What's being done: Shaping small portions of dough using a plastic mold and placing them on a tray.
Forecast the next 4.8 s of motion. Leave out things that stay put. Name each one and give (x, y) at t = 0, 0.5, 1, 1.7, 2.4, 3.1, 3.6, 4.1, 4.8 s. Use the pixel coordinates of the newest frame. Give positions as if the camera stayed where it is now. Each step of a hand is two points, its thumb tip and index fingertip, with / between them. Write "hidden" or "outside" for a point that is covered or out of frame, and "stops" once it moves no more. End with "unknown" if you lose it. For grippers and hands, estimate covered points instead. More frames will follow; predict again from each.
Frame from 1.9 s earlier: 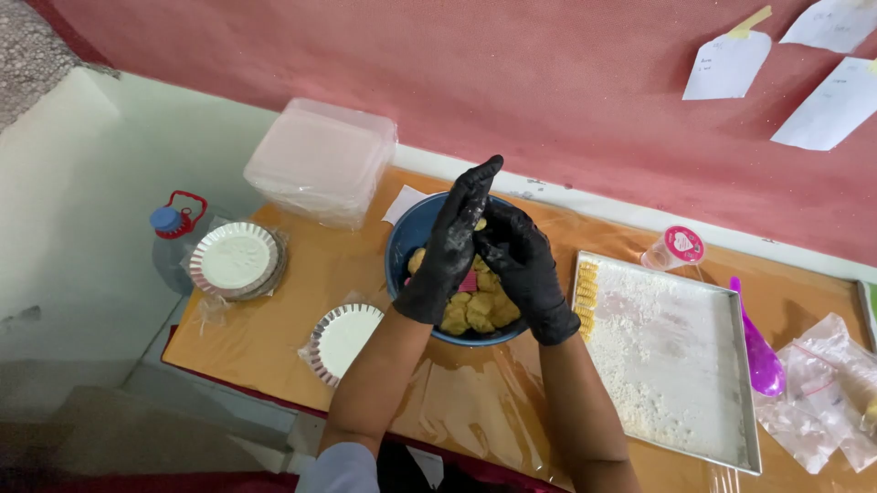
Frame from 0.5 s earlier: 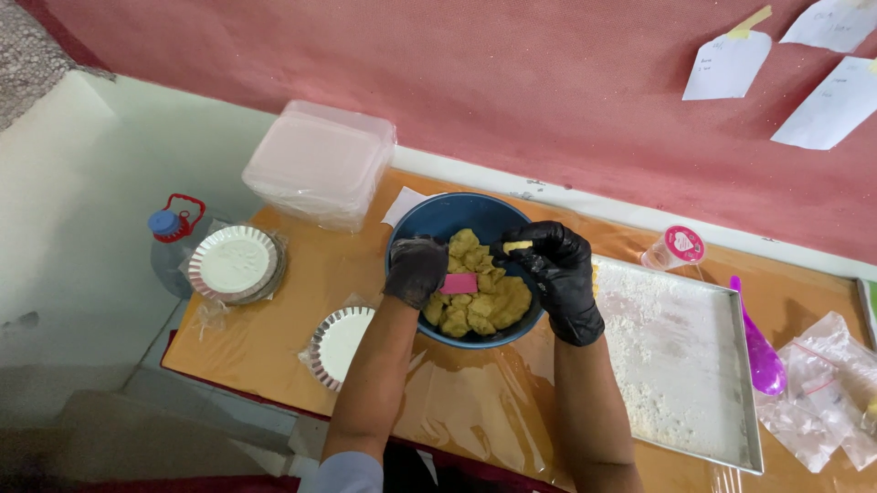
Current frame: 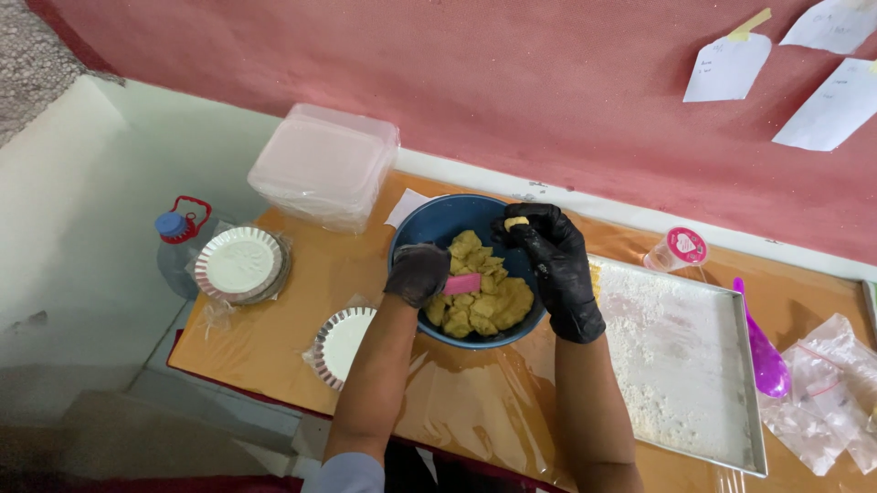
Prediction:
pink plastic dough mold: (462, 283) (500, 212) (513, 206) (527, 213) (529, 213) (530, 215) (532, 221) (535, 220) (542, 211)
small piece of yellow dough: (517, 222) (516, 221) (510, 217) (514, 224) (515, 223) (520, 226) (521, 230) (527, 229) (542, 215)
left hand: (485, 234)/(485, 208) (477, 238)/(475, 203) (500, 239)/(493, 206) (504, 217)/(500, 212) (511, 226)/(506, 219) (508, 230)/(505, 221) (519, 254)/(513, 219) (510, 246)/(510, 215) (507, 252)/(495, 208)
right hand: (512, 223)/(511, 209) (511, 226)/(520, 206) (505, 219)/(517, 190) (523, 225)/(548, 180) (522, 223)/(539, 201) (526, 222)/(535, 203) (524, 223)/(529, 214) (538, 210)/(530, 217) (521, 199)/(518, 202)

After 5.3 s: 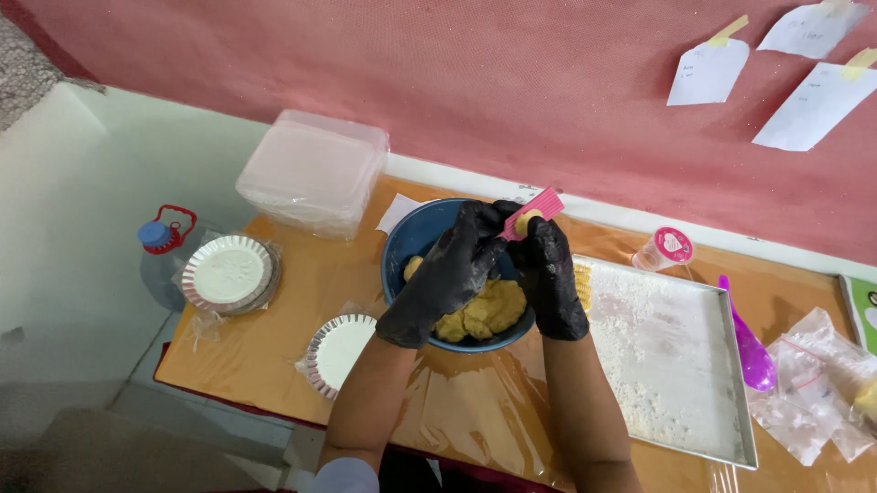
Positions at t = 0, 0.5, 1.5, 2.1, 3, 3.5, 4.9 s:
left hand: (506, 243)/(486, 203) (519, 240)/(491, 191) (499, 243)/(493, 189) (504, 241)/(499, 185) (501, 242)/(500, 183) (497, 240)/(499, 187) (506, 233)/(499, 223)
right hand: (513, 196)/(508, 218) (503, 206)/(507, 221) (495, 212)/(497, 221) (507, 211)/(514, 213) (507, 212)/(510, 210) (517, 213)/(511, 208) (533, 221)/(528, 231)

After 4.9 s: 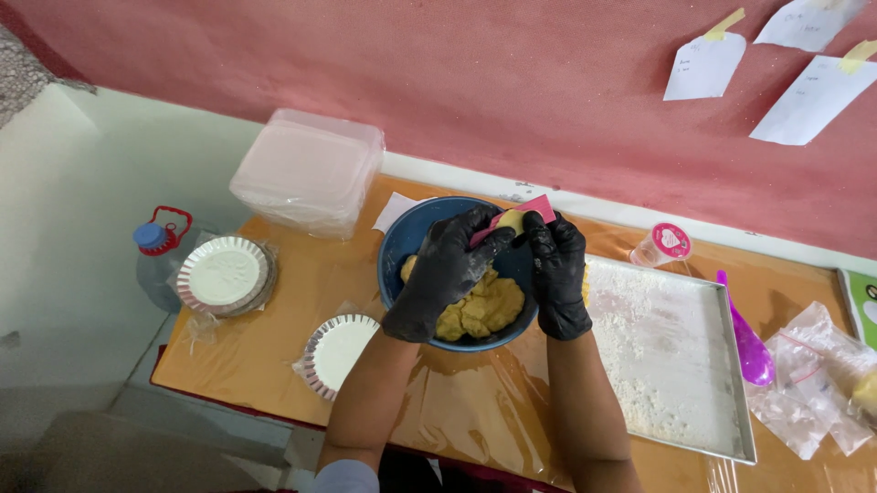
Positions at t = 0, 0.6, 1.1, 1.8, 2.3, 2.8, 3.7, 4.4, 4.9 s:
right hand: (531, 218)/(526, 229) (533, 201)/(525, 220) (507, 223)/(515, 216) (531, 215)/(525, 211) (531, 212)/(533, 207) (534, 210)/(537, 206) (527, 211)/(528, 213) (508, 225)/(532, 200) (514, 220)/(531, 207)

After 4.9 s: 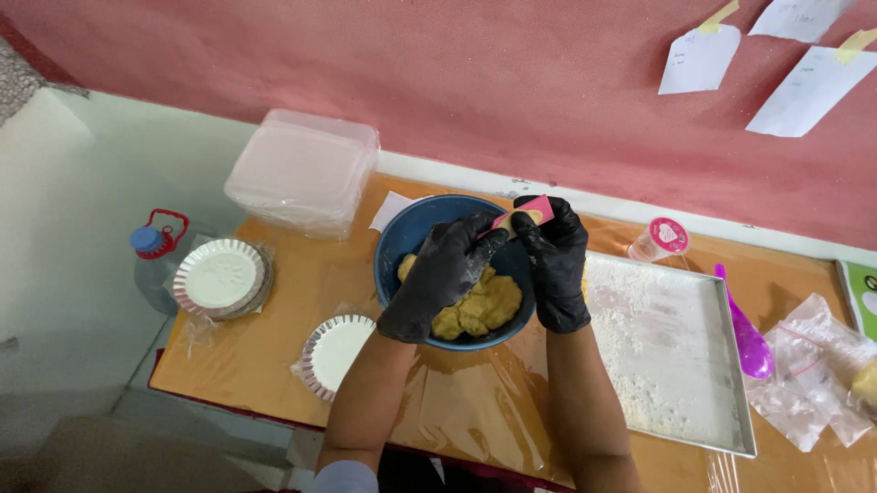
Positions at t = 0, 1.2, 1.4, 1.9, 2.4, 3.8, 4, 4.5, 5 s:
left hand: (499, 237)/(494, 224) (502, 241)/(501, 221) (505, 241)/(501, 223) (509, 230)/(503, 226) (504, 229)/(499, 231) (495, 219)/(486, 230) (489, 217)/(482, 231) (499, 219)/(490, 231) (499, 220)/(489, 230)
right hand: (509, 217)/(526, 204) (522, 209)/(531, 198) (523, 209)/(531, 206) (524, 212)/(530, 212) (525, 210)/(528, 214) (516, 217)/(517, 212) (520, 216)/(518, 212) (539, 208)/(526, 213) (537, 207)/(524, 210)

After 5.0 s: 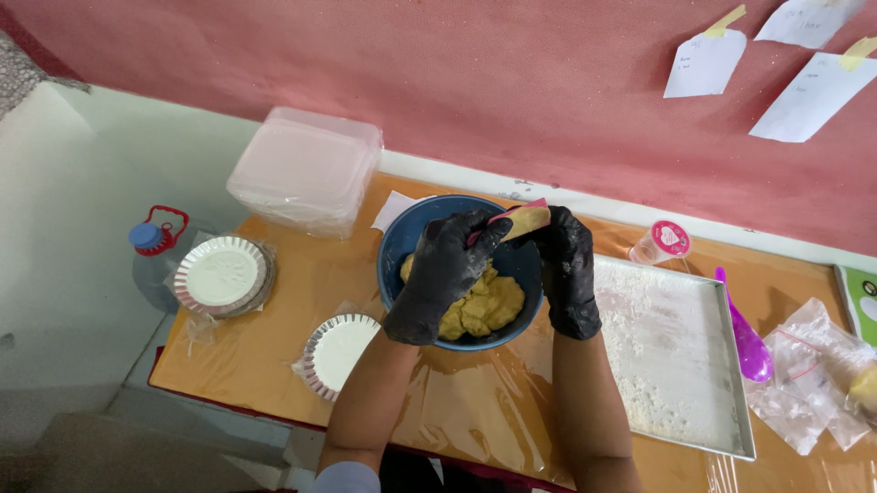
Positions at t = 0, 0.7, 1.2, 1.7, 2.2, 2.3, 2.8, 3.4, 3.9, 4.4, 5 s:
pink plastic dough mold: (519, 219) (522, 218) (520, 218) (520, 220) (522, 221) (521, 219) (521, 218) (525, 221) (528, 211) (531, 215) (527, 203)
small piece of yellow dough: (522, 222) (523, 221) (524, 218) (522, 221) (522, 225) (523, 224) (521, 221) (526, 223) (528, 213) (531, 216) (526, 204)
right hand: (543, 209)/(530, 212) (515, 208)/(521, 204) (522, 216)/(528, 216) (528, 216)/(531, 219) (532, 213)/(531, 220) (533, 206)/(526, 212) (526, 210)/(520, 203) (550, 205)/(539, 196) (545, 215)/(546, 202) (542, 213)/(537, 210) (542, 215)/(535, 208)

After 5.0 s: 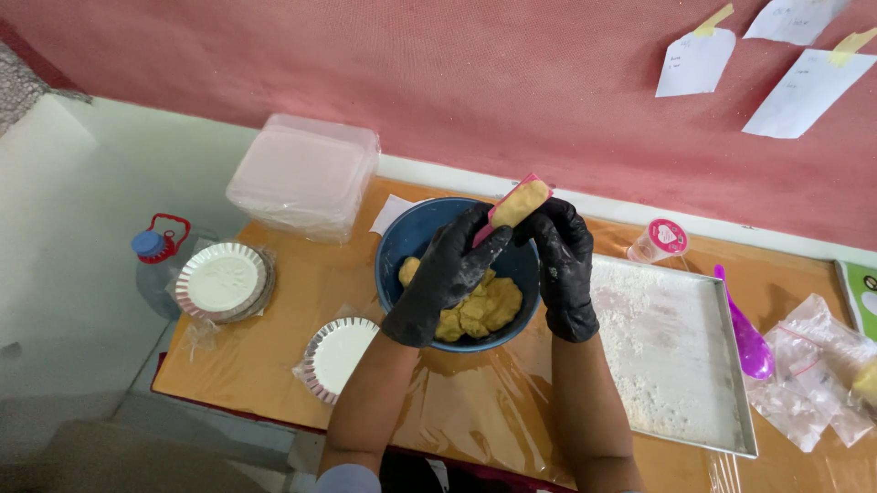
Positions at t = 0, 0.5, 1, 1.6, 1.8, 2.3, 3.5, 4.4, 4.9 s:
pink plastic dough mold: (519, 203) (526, 197) (479, 227) (479, 228) (483, 223) (482, 221) (475, 214) (467, 218) (463, 219)
small piece of yellow dough: (519, 204) (526, 197) (479, 227) (479, 228) (483, 223) (482, 221) (474, 213) (465, 216) (463, 219)
left hand: (506, 232)/(501, 219) (511, 220)/(506, 202) (483, 220)/(478, 192) (481, 219)/(477, 199) (479, 216)/(473, 194) (465, 207)/(465, 191) (499, 228)/(489, 221) (484, 219)/(476, 197) (474, 209)/(464, 187)
right hand: (535, 215)/(528, 208) (484, 241)/(492, 237) (495, 264)/(500, 278) (499, 265)/(498, 273) (501, 261)/(500, 268) (498, 259)/(498, 253) (496, 252)/(488, 240) (493, 251)/(482, 235) (491, 254)/(483, 245)

